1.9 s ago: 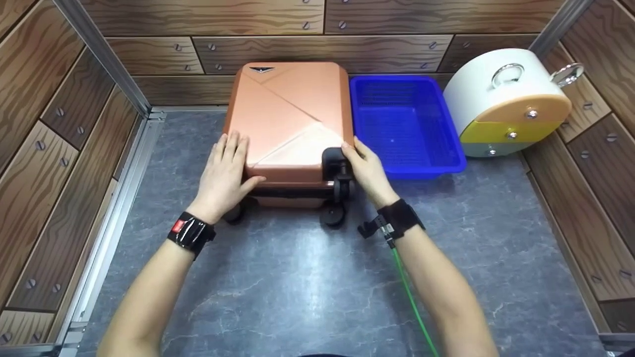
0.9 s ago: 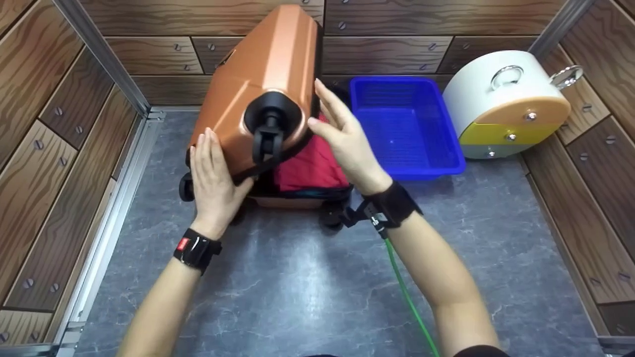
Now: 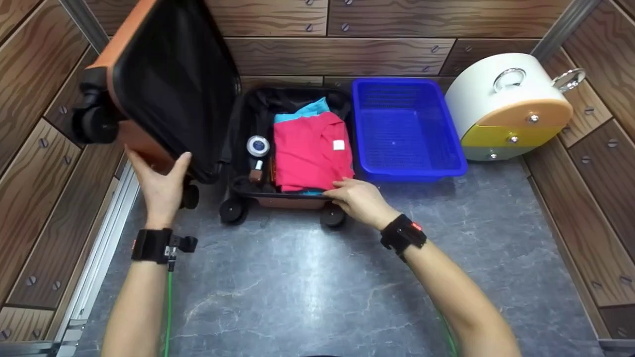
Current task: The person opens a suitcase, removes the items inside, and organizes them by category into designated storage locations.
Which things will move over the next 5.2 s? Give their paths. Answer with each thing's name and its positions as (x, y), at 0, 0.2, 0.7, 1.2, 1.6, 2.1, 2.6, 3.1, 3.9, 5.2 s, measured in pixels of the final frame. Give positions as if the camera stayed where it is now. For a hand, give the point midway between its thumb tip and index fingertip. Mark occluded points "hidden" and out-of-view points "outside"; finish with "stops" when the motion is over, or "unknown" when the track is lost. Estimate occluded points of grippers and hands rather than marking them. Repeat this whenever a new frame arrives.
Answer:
rose-gold hard-shell suitcase: (226, 124) (224, 126) (220, 132) (220, 137) (224, 140) stops
left hand: (172, 150) (164, 155) (159, 169) (168, 179) (172, 182) (170, 192) (166, 192) (173, 162) (286, 162) (296, 167)

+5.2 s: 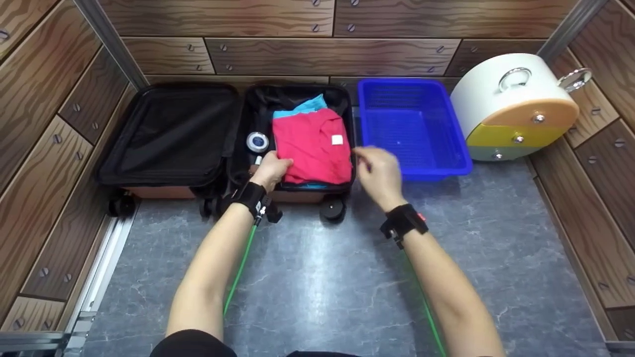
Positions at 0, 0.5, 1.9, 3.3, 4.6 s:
folded red shirt: (312, 147) (312, 146) (311, 136) (310, 145) (387, 133)
left hand: (302, 165) (302, 166) (302, 155) (296, 141) (377, 130)
right hand: (365, 162) (371, 169) (352, 150) (345, 145) (415, 135)

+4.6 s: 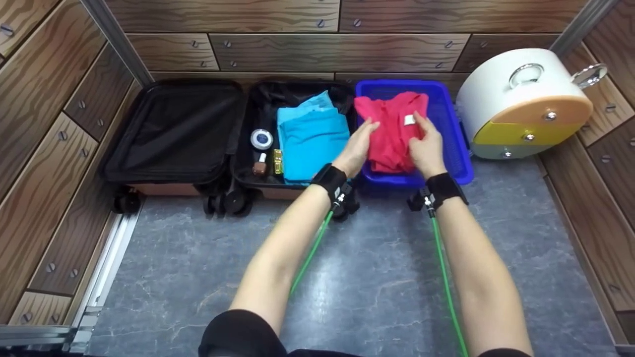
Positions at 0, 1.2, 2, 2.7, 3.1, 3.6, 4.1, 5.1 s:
folded red shirt: (393, 131) (398, 149) (405, 153) stops
left hand: (383, 128) (387, 136) (304, 130) (299, 169) (304, 169) (303, 163) (300, 156) (297, 154)
right hand: (422, 133) (431, 144) (386, 126) (353, 149) (351, 151) (352, 152) (349, 151) (346, 156)

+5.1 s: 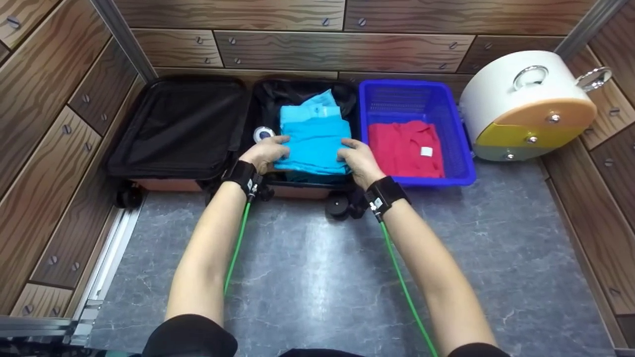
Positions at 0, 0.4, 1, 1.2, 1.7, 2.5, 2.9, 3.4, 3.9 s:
folded turquoise shirt: (314, 146) (316, 147) (322, 140) (331, 129) (368, 126) (400, 134) (404, 143) (404, 148) (409, 148)
left hand: (300, 152) (303, 155) (307, 135) (316, 128) (351, 126) (392, 136) (397, 140) (380, 132) (345, 126)
right hand: (349, 155) (349, 156) (354, 144) (364, 138) (400, 136) (431, 144) (435, 154) (436, 152) (404, 136)

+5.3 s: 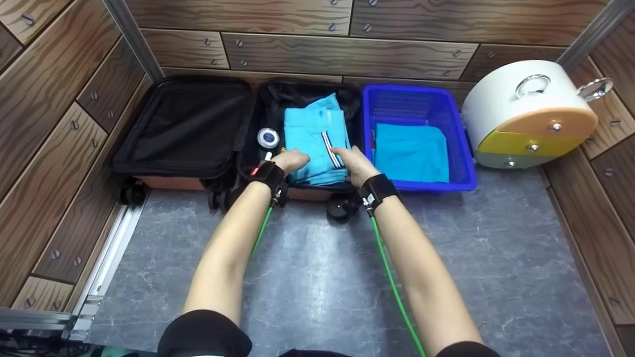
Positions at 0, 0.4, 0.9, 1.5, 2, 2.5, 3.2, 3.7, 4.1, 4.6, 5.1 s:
light blue garment with striped trim: (316, 140) (315, 141) (314, 142) (314, 145) (313, 146) (316, 135) (346, 115) (377, 117) (395, 125) (405, 131) (406, 135)
left hand: (314, 161) (297, 159) (300, 157) (300, 157) (299, 158) (298, 145) (329, 135) (358, 131) (375, 134) (388, 135) (390, 136)
right hand: (352, 154) (349, 157) (348, 155) (340, 158) (343, 156) (349, 147) (378, 135) (410, 138) (428, 145) (442, 149) (440, 152)

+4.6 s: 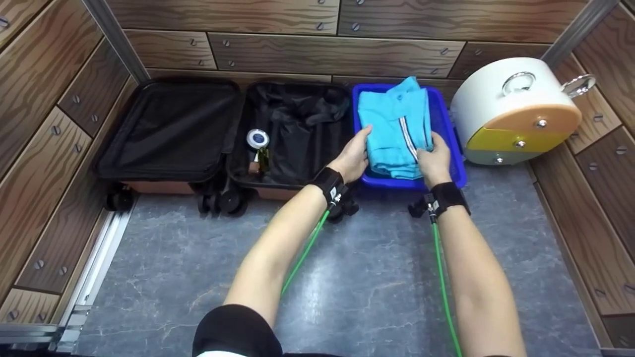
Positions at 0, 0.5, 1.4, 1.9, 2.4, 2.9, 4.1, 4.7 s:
left hand: (378, 134) (380, 135) (383, 137) (367, 137) (327, 167) (301, 186) (297, 195) (297, 195)
right hand: (431, 147) (430, 150) (436, 150) (427, 148) (402, 152) (448, 120) (509, 96) (515, 93)

